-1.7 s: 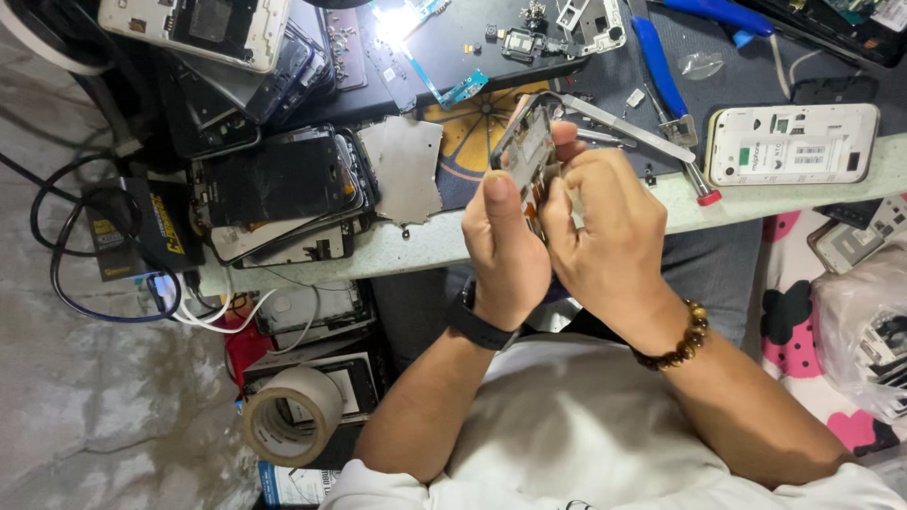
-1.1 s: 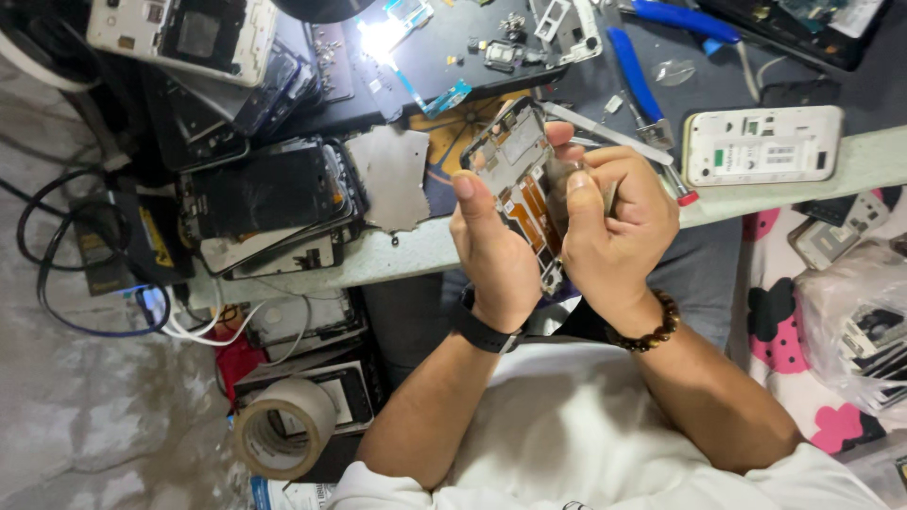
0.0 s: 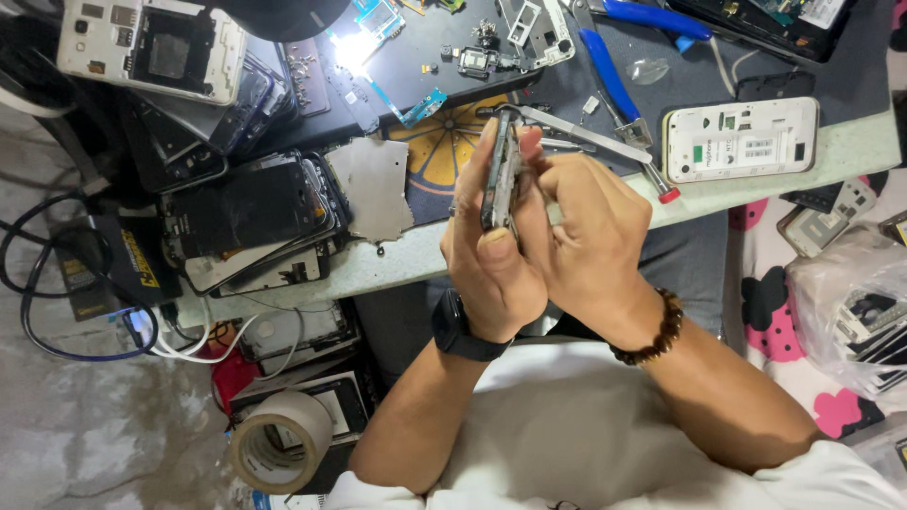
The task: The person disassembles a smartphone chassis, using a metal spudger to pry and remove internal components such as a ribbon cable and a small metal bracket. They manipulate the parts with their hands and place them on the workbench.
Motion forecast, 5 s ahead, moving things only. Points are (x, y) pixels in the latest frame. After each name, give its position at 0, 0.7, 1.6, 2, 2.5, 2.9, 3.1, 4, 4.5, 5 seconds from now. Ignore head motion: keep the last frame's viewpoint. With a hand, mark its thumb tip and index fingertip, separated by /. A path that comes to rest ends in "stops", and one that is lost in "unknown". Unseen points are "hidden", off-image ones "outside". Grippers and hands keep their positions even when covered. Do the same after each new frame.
phone chassis with orange ribbon cables: (502, 177) (477, 214) (511, 177) (425, 139) (469, 187) (466, 178) (470, 171) (495, 180) (501, 163) (507, 173)
translucent plastic film: (553, 226) (563, 245) (578, 263) (646, 306) (676, 40) (650, 32) (639, 28) (574, 6) stops
left hand: (495, 238)/(487, 141) (387, 234)/(469, 142) (419, 114)/(526, 101) (391, 92)/(509, 91) (380, 125)/(487, 98) (375, 119)/(476, 98) (380, 111)/(482, 97) (436, 115)/(499, 90) (454, 140)/(433, 76) (434, 170)/(433, 111)
right hand: (520, 183)/(545, 194) (592, 187)/(598, 217) (632, 214)/(636, 240) (681, 246)/(692, 272) (726, 5)/(723, 26) outside outside (506, 184)/(499, 135) (557, 228)/(549, 202) (577, 194)/(561, 185)

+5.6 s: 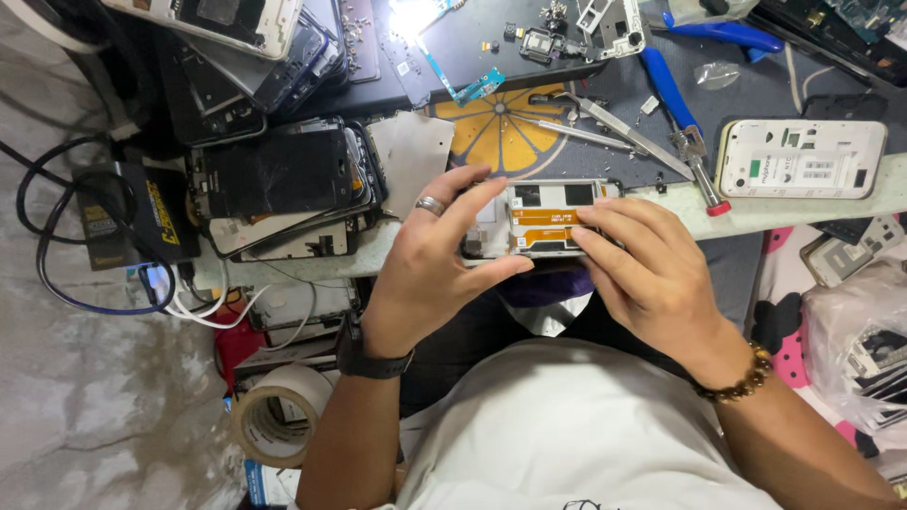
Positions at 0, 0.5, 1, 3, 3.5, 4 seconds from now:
phone chassis with orange ribbon cables: (541, 218) (587, 208) (594, 201) stops
left hand: (527, 266)/(502, 176) (549, 249)/(547, 181) (550, 240)/(546, 181) (553, 238)/(544, 176) stops
right hand: (585, 259)/(580, 227) (710, 114)/(700, 96) (717, 184)/(730, 181) unknown

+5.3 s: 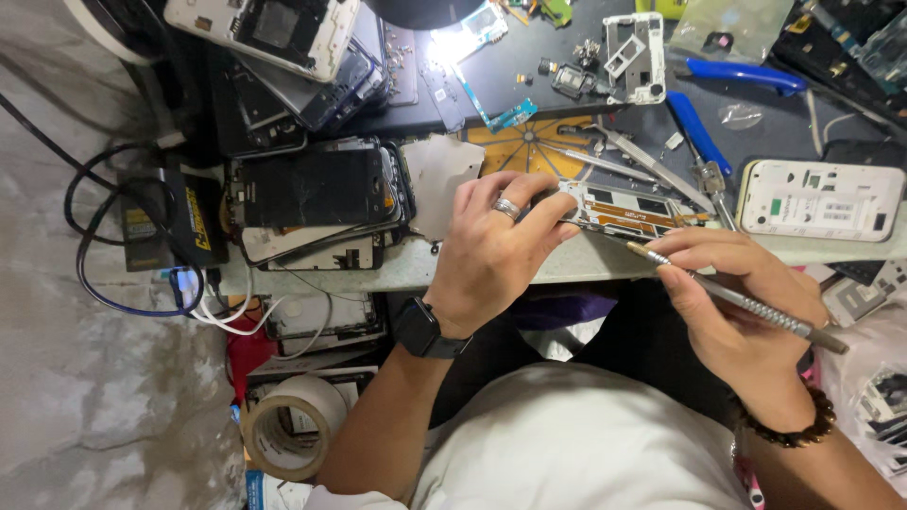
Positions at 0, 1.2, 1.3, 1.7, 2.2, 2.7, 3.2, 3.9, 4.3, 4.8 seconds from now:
metal spudger with knurled handle: (730, 295) (745, 276) (744, 277) (746, 276) (722, 301) (703, 304) (711, 289) (703, 301) (698, 303) (739, 294)
right hand: (668, 265)/(680, 257) (681, 255)/(687, 247) (680, 255)/(688, 250) (679, 254)/(686, 249) (660, 262)/(676, 255) (647, 274)/(668, 263) (661, 266)/(675, 257) (652, 274)/(665, 262) (648, 277)/(663, 266) (671, 264)/(690, 252)

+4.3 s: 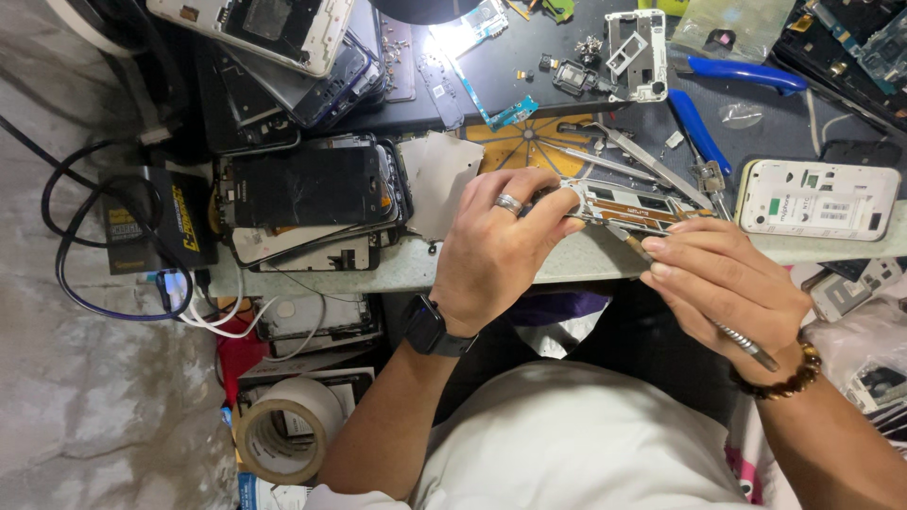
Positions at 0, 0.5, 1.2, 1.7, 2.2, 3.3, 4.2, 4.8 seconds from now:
metal spudger with knurled handle: (694, 300) (735, 291) (723, 298) (709, 302) (713, 300) (712, 295) (705, 305) (654, 321)
right hand: (645, 274)/(660, 263) (667, 261)/(687, 249) (654, 270)/(682, 254) (646, 269)/(675, 259) (647, 270)/(673, 261) (646, 269)/(664, 257) (639, 271)/(652, 257) (627, 276)/(629, 276)

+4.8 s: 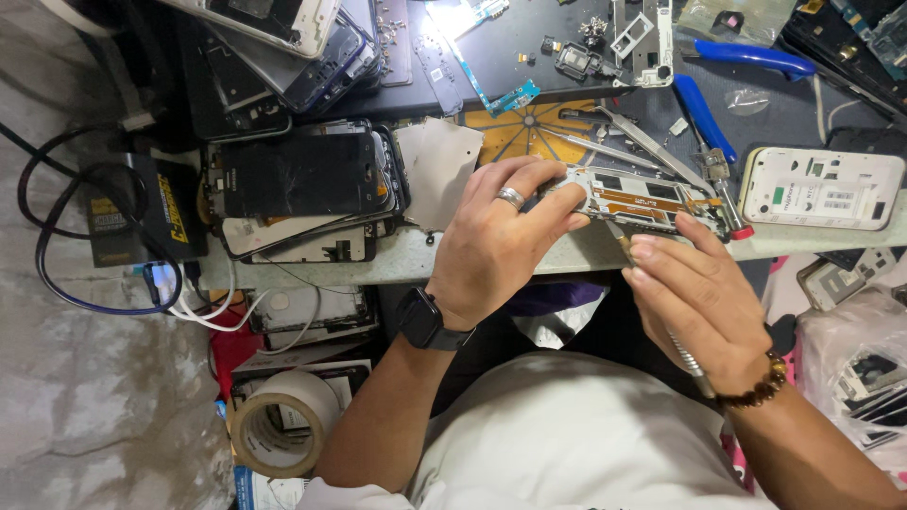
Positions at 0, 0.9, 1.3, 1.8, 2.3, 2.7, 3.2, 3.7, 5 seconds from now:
metal spudger with knurled handle: (660, 315) (640, 301) (642, 298) (674, 302) (707, 306) (690, 302) (700, 287) stops
left hand: (581, 222)/(578, 193) (588, 216)/(584, 190) (590, 213)/(585, 190) (588, 218)/(584, 191) (572, 254)/(567, 220) (560, 262)/(561, 252) (571, 265)/(581, 253) (572, 261)/(581, 247) (579, 253)/(576, 249)
right hand: (632, 267)/(636, 268) (617, 263)/(620, 271) (621, 260)/(623, 274) (635, 260)/(651, 262) (645, 278)/(662, 266) (636, 278)/(651, 268) (645, 267)/(659, 261) (642, 265)/(657, 254) (639, 267)/(653, 254)

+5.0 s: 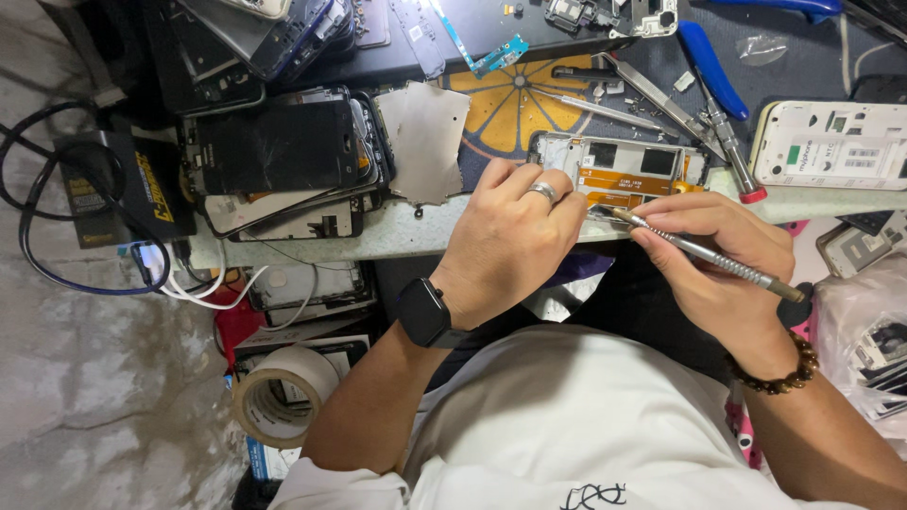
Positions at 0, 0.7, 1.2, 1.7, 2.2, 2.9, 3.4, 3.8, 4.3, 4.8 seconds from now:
phone chassis with orange ribbon cables: (616, 173) (616, 173) (616, 173) (616, 173) (616, 173) (616, 173) (634, 153) (633, 163) stops
metal spudger with knurled handle: (706, 254) (707, 250) (707, 248) (706, 247) (707, 249) (705, 246) (717, 223) (771, 175) (718, 156) (699, 148)
small thin metal bracket strip: (595, 215) (593, 217) (592, 215) (593, 215) (592, 213) (589, 211) (586, 186) (588, 180) (622, 198) (620, 195)
left hand: (574, 217)/(571, 213) (576, 214)/(575, 209) (573, 206)/(573, 198) (574, 203)/(572, 198) (572, 202)/(570, 197) (567, 191)/(566, 183) (562, 180)/(563, 173) (568, 172)/(571, 163) (598, 201)/(616, 185) (604, 206)/(623, 187)
right hand: (640, 231)/(655, 217) (644, 229)/(659, 214) (643, 227)/(660, 217) (641, 226)/(659, 213) (643, 226)/(658, 214) (643, 226)/(660, 216) (665, 214)/(677, 208) (742, 164)/(721, 176) (663, 194)/(644, 194) (635, 191)/(624, 190)

